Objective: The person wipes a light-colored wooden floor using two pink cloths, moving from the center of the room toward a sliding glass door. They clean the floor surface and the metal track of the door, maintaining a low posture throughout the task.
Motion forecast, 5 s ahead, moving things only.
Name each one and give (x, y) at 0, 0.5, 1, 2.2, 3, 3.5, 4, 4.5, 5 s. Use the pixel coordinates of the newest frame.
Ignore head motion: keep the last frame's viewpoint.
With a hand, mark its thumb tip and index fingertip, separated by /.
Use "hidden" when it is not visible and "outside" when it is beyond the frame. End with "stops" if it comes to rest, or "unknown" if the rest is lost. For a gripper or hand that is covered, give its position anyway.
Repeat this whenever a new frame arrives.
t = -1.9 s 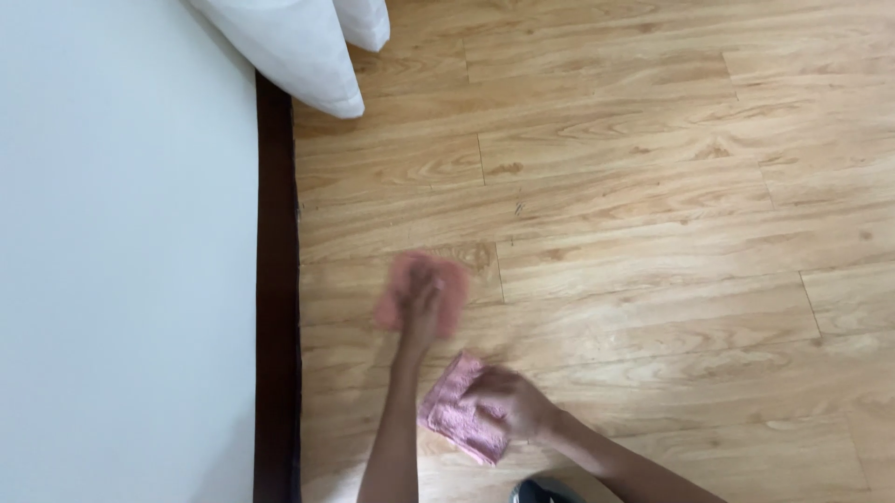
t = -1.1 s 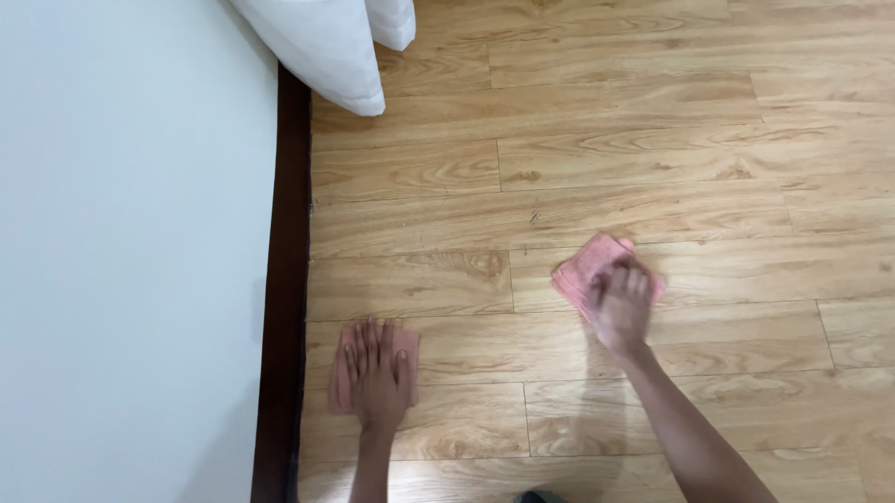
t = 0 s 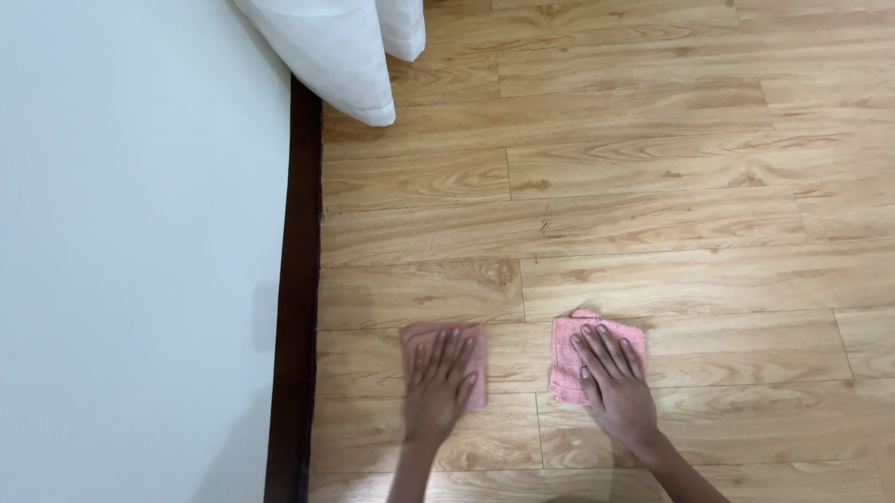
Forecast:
pink cloth: (445, 365) (410, 289) (415, 363) (348, 326) stops
pink cloth: (597, 358) (596, 355) (597, 356) (573, 255) (580, 244) (545, 372) (541, 264) (661, 325) (606, 303)
left hand: (475, 371)/(469, 333) (438, 281)/(415, 253) (446, 355)/(443, 330) (371, 329)/(355, 296) stops
right hand: (584, 370)/(575, 336) (585, 367)/(575, 334) (584, 370)/(575, 337) (557, 273)/(550, 239) (563, 261)/(565, 226) (535, 393)/(515, 360) (530, 279)/(525, 240) (640, 345)/(638, 309) (589, 317)/(587, 278)

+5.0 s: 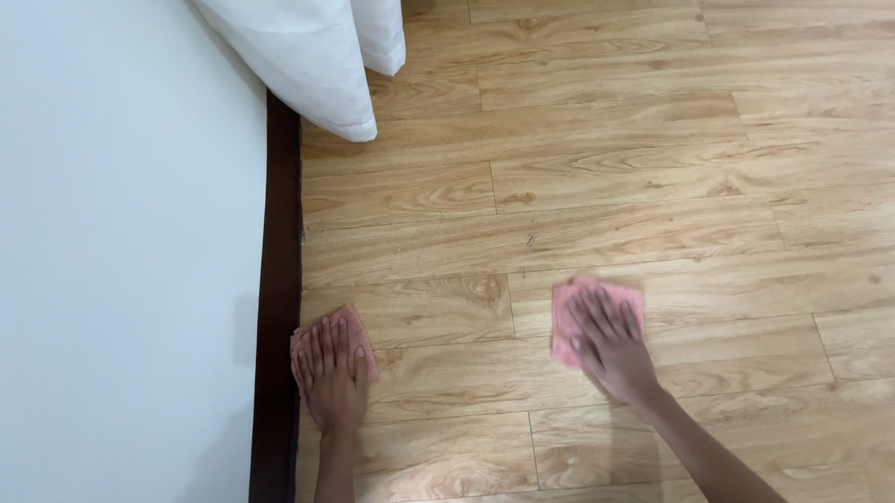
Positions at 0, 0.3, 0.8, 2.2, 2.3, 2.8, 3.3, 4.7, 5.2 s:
pink cloth: (333, 349) (334, 348) (334, 348) (377, 309) (394, 299) (406, 363) (475, 331) (361, 416) outside
pink cloth: (597, 321) (715, 353) (664, 272) (648, 286) (647, 287) (648, 283) (650, 284) (647, 286) (603, 339)
left hand: (357, 350)/(339, 319) (358, 351)/(338, 320) (357, 351)/(338, 320) (409, 315)/(393, 281) (430, 292)/(401, 267) (425, 383)/(437, 351) (507, 332)/(497, 295) (395, 408)/(367, 382) outside/(394, 481)
right hand: (581, 336)/(577, 296) (692, 364)/(695, 330) (639, 288)/(646, 256) (620, 293)/(634, 266) (618, 297)/(633, 268) (619, 291)/(633, 264) (621, 292)/(634, 262) (629, 291)/(632, 261) unknown

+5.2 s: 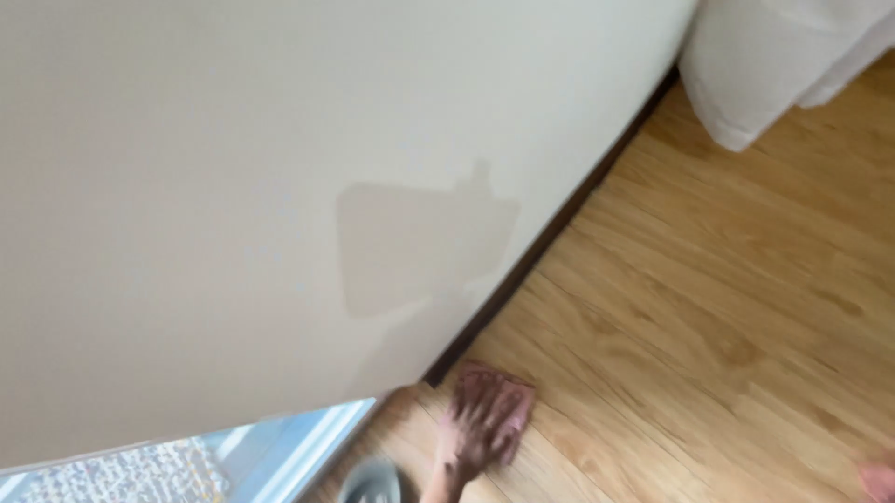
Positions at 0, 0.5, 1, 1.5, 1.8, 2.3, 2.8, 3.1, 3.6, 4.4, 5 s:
pink cloth: (491, 411) (451, 472) outside outside outside outside outside outside outside outside outside
pink cloth: (796, 439) (707, 445) (428, 475) outside outside (419, 480) outside (366, 423) (316, 497) (318, 502) (347, 439)
left hand: (517, 430)/(522, 398) (473, 501)/(480, 460) outside outside outside/(361, 485) outside outside outside outside outside outside

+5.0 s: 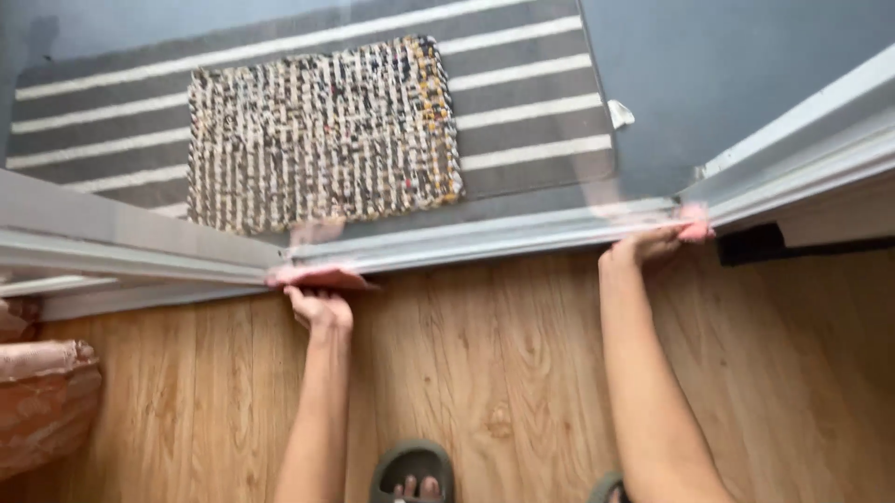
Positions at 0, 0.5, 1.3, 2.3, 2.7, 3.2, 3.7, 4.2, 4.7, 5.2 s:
pink cloth: (320, 279) (341, 278) (226, 337) (381, 277) (307, 270) (276, 268) (298, 283) (250, 268) (302, 270) (308, 270)
pink cloth: (674, 226) (619, 238) (474, 302) (485, 295) stops
left hand: (289, 271)/(306, 259) (317, 273)/(319, 293) (250, 338)/(242, 337) (381, 272)/(380, 264) (337, 280)/(352, 269) (320, 270)/(325, 256) (290, 302)/(279, 279) (238, 276)/(210, 282) (303, 275)/(284, 279) (338, 272)/(289, 275)
right hand: (686, 225)/(690, 222) (633, 218)/(651, 223) (468, 308)/(468, 294) (487, 288)/(505, 262) stops

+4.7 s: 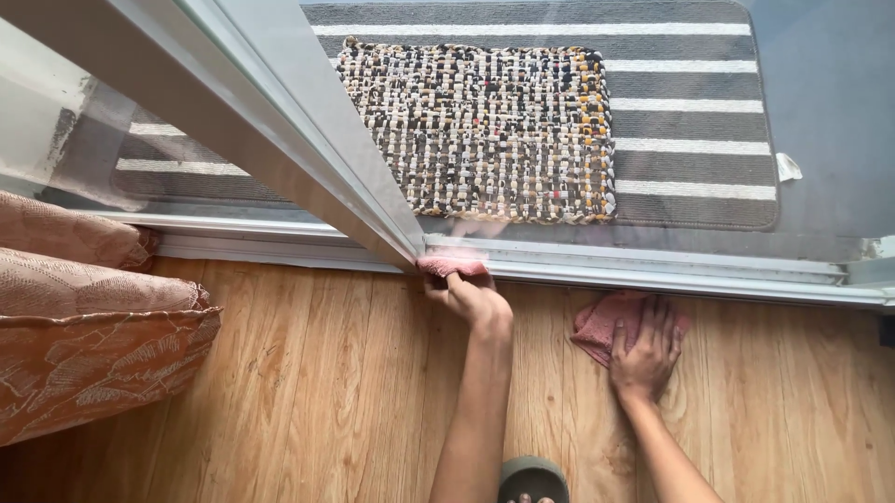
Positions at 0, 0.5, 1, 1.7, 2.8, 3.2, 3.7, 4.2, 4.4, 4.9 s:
pink cloth: (452, 265) (457, 266) (462, 272) (499, 277) (395, 311) (404, 307) (446, 311) (370, 334) (364, 326) (456, 316)
pink cloth: (626, 328) (626, 329) (628, 330) (627, 329) (618, 322) (578, 374) (617, 327) (745, 358) (746, 349) (748, 365)
left hand: (455, 271)/(428, 271) (489, 275)/(434, 268) (494, 280)/(484, 271) (532, 295)/(533, 290) (418, 312)/(387, 293) (430, 310)/(398, 290) (469, 319)/(461, 319) (391, 353)/(377, 315) (406, 321)/(368, 299) (503, 308)/(465, 290)
right hand: (619, 322)/(649, 300) (618, 323)/(648, 301) (619, 325)/(649, 304) (619, 323)/(648, 304) (601, 317)/(648, 292) (546, 375)/(560, 330) (585, 308)/(637, 297) (728, 349)/(762, 330) (729, 346)/(746, 314) (738, 394)/(737, 353)

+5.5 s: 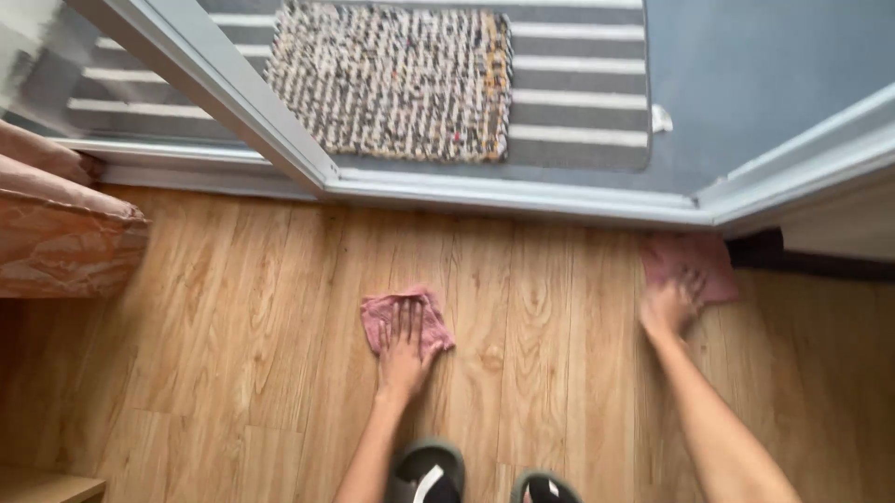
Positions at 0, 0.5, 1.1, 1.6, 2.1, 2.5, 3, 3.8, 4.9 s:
pink cloth: (406, 324) (348, 305) (351, 301) (350, 298) (348, 297) (349, 298) (265, 287) (361, 296) (399, 273)
pink cloth: (688, 268) (621, 330) (573, 313) (626, 275) (685, 356) (539, 285) (583, 371) stops
left hand: (444, 344)/(420, 302) (386, 312)/(354, 283) (390, 309)/(358, 280) (389, 308)/(354, 278) (388, 307)/(352, 278) (388, 304)/(355, 273) (314, 268)/(263, 255) (377, 279)/(364, 263) (410, 262)/(398, 246)
right hand: (650, 281)/(673, 274) (618, 334)/(621, 326) (554, 325)/(561, 289) (586, 270)/(594, 256) (665, 360)/(681, 325) (524, 296)/(513, 266) (570, 393)/(559, 357) stops

